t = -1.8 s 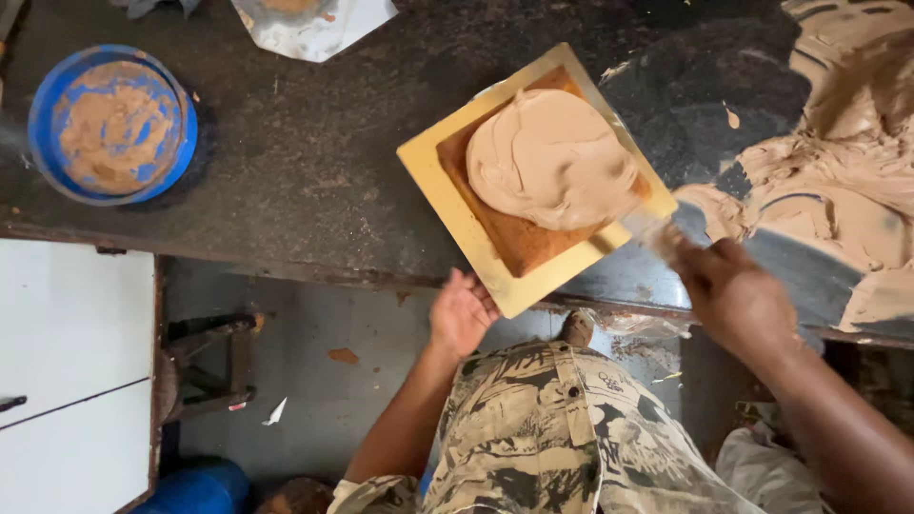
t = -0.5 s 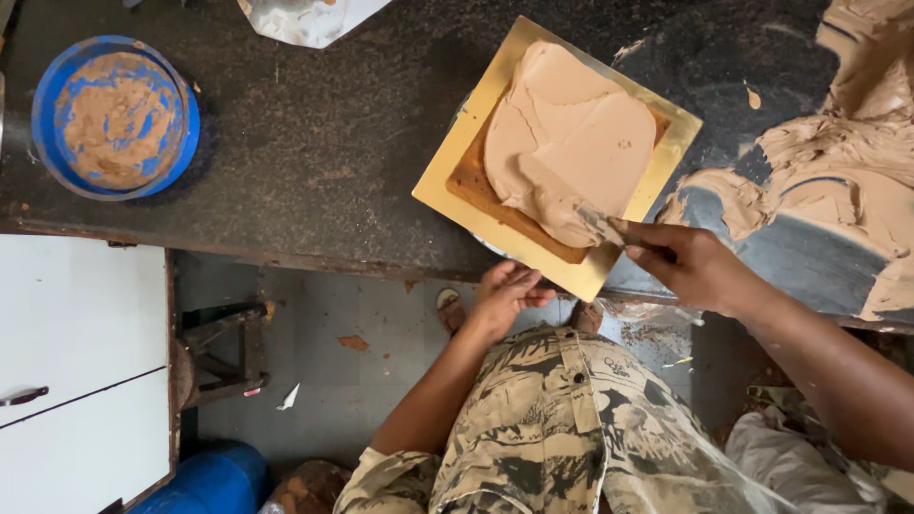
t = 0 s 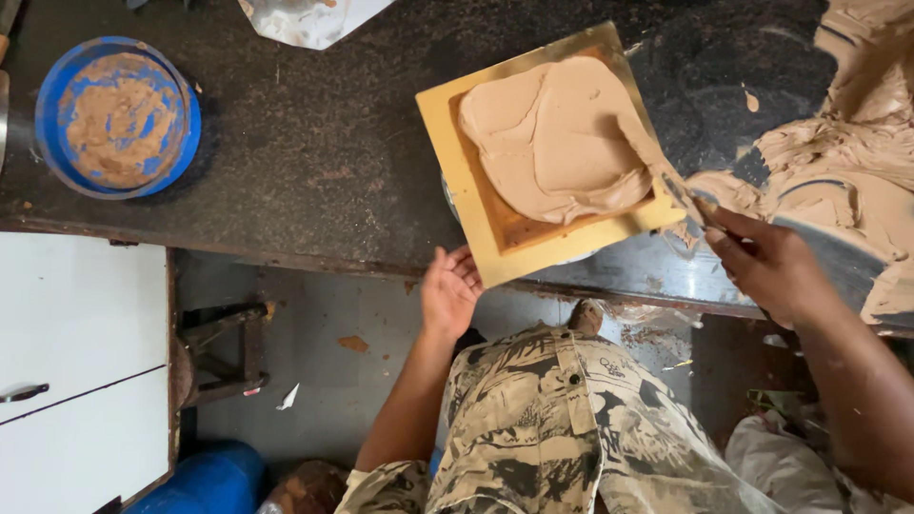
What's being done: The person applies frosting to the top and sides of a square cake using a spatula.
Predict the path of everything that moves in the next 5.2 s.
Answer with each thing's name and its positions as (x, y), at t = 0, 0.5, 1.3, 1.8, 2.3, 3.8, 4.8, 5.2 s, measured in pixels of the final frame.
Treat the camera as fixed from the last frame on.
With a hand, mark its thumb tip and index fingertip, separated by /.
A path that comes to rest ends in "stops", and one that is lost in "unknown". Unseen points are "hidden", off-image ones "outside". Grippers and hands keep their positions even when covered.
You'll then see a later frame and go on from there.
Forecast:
black-handled icing spatula: (677, 190) (597, 233) (657, 195) (621, 166) (664, 204) (599, 218) (616, 209) (596, 213)
left hand: (434, 254)/(466, 252) (526, 272)/(529, 269) (496, 271)/(510, 271) (546, 286)/(547, 276) (471, 279)/(483, 271) (521, 280)/(528, 281) (504, 278)/(511, 277) (544, 282)/(553, 284)
right hand: (711, 238)/(708, 217) (632, 262)/(623, 235) (681, 221)/(666, 197) (666, 210)/(658, 190) (688, 241)/(682, 218) (635, 247)/(625, 229) (641, 243)/(635, 224) (633, 244)/(623, 220)

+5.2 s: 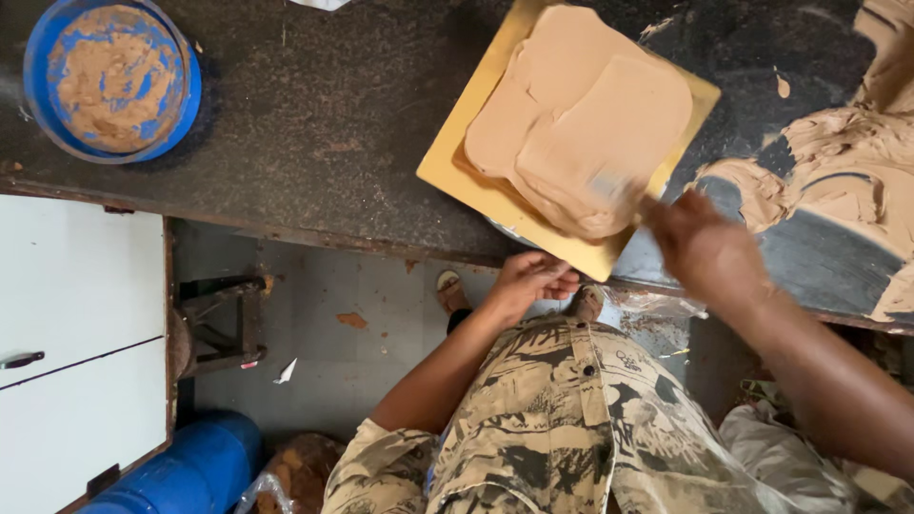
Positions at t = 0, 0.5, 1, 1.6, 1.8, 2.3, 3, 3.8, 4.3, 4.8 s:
square cake on gold board: (571, 128) (566, 134) (569, 136) (565, 135) (567, 144) (577, 142) (571, 146) (575, 145) (576, 140) (621, 142)
black-handled icing spatula: (621, 193) (699, 201) (592, 229) (698, 190) (688, 187) (611, 224) (681, 195) (705, 144) (679, 200) (665, 165)
left hand: (558, 262)/(567, 265) (456, 240)/(472, 241) (529, 263)/(531, 264) (444, 239)/(478, 241) (489, 253)/(497, 252) (536, 270)/(545, 271) (499, 258)/(505, 258) (570, 280)/(572, 282) (455, 250)/(487, 251) (638, 304)/(630, 298)
right hand: (659, 227)/(649, 203) (723, 248)/(720, 223) (622, 262)/(611, 230) (718, 237)/(716, 213) (707, 230)/(707, 204) (652, 252)/(635, 228) (696, 233)/(692, 204) (715, 193)/(722, 179) (699, 250)/(697, 218) (646, 234)/(636, 229)

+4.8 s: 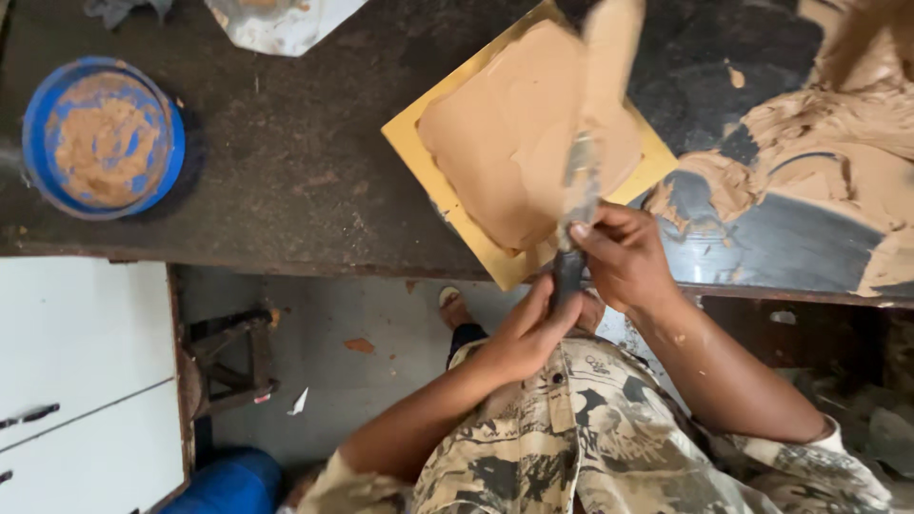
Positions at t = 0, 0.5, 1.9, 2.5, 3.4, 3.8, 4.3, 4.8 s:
black-handled icing spatula: (584, 164) (800, 214) (824, 154) (781, 194) (754, 180) (886, 216) (686, 184) (797, 182)
left hand: (578, 297)/(577, 293) (695, 283)/(671, 290) (745, 242)/(703, 235) (703, 263)/(669, 256) (694, 231)/(700, 275) (772, 291)/(727, 285) (648, 259)/(643, 277) (555, 218)/(548, 205)
right hand: (581, 231)/(571, 227) outside (837, 47)/(855, 14) (821, 262)/(757, 181) (786, 203)/(764, 178) (882, 221)/outside (785, 178)/(799, 152) (794, 197)/(796, 173)

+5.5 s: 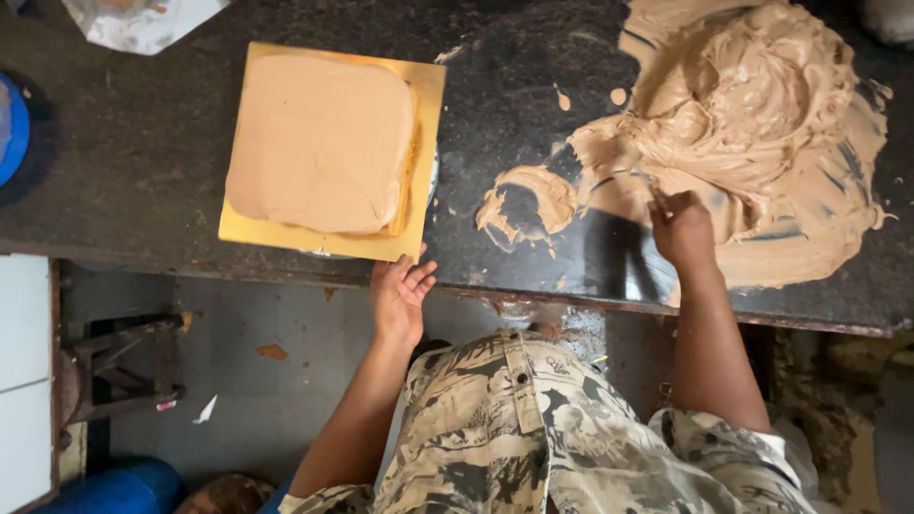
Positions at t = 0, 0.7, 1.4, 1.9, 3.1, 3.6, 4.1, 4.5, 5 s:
square cake on gold board: (331, 148) (260, 165) (247, 170) (258, 177) (246, 153) (224, 156) (221, 157) (233, 170) (228, 157)
black-handled icing spatula: (654, 191) (591, 209) (331, 167) (204, 142) (278, 217) (255, 231) (262, 230) (232, 119) (238, 85)
left hand: (404, 260)/(396, 239) (334, 275)/(316, 255) (384, 269)/(380, 238) (386, 266)/(387, 239) (373, 272)/(369, 227) (355, 265)/(354, 228) stops
right hand: (644, 211)/(651, 207) (592, 194)/(588, 192) (344, 182)/(334, 160) (227, 132)/(227, 121) (308, 222)/(310, 212) (282, 230)/(283, 220) (290, 239)/(288, 227) (257, 114)/(258, 103) (261, 76)/(282, 78)

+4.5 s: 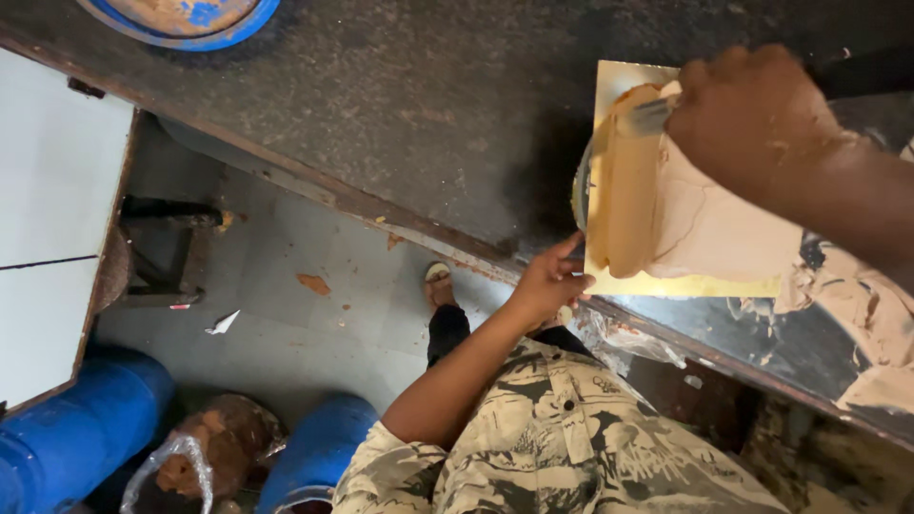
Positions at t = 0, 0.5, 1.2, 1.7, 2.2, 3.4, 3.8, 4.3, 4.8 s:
square cake on gold board: (703, 194) (709, 181) (706, 171) (706, 179) (701, 195) (707, 182) (707, 167) (708, 191) (648, 177)
black-handled icing spatula: (651, 116) (662, 77) (641, 230) (641, 256) (662, 152) (674, 105) (646, 244) (849, 75) (870, 335)
left hand: (591, 282)/(580, 231) (595, 283)/(584, 232) (590, 274)/(580, 227) (586, 274)/(581, 230) (588, 275)/(582, 231) (594, 274)/(586, 232) (590, 272)/(583, 231) (556, 253)/(555, 229) (581, 283)/(577, 274)
right hand: (720, 134)/(718, 121) (746, 96)/(741, 101) (714, 223)/(700, 219) (724, 274)/(726, 273) (757, 182)/(736, 161) (750, 110)/(746, 107) (721, 254)/(715, 245) (882, 154)/(908, 130) (858, 343)/(870, 339)

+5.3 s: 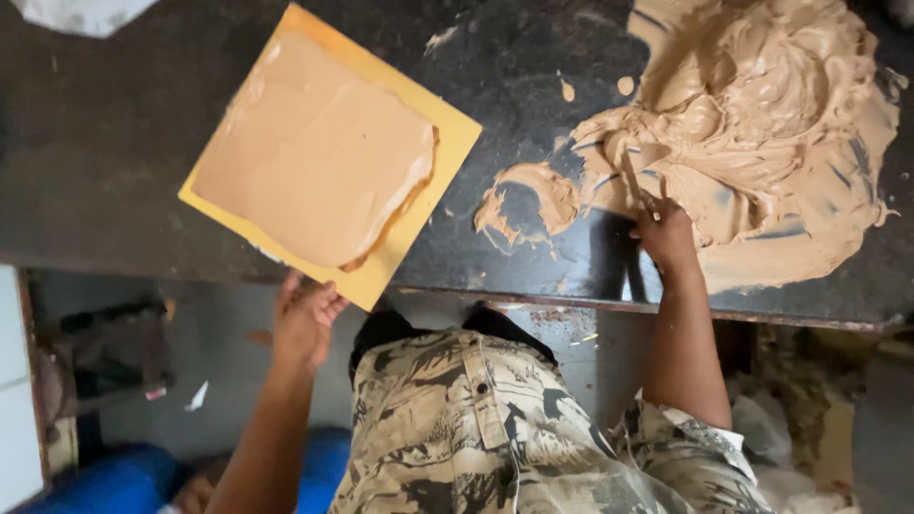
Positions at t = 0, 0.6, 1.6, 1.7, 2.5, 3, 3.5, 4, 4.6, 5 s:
square cake on gold board: (326, 157) (357, 159) (376, 147) (370, 146) (353, 158) (360, 144) (356, 145) (359, 154) (361, 146) (354, 151)
black-handled icing spatula: (637, 194) (648, 206) (283, 190) (278, 180) (204, 212) (208, 238) (231, 253) (215, 188) (176, 87) (206, 107)
left hand: (325, 286)/(313, 259) (331, 280)/(328, 251) (361, 267)/(353, 237) (356, 269)/(348, 234) (344, 289)/(323, 223) (338, 278)/(323, 220) (325, 270)/(318, 217) stops
right hand: (638, 209)/(635, 200) (654, 203)/(644, 202) (311, 222)/(296, 197) (298, 210)/(294, 191) (221, 206)/(231, 198) (236, 253)/(241, 242) (262, 268)/(264, 258) (251, 192)/(245, 176) (193, 77)/(223, 79) (215, 88)/(240, 85)

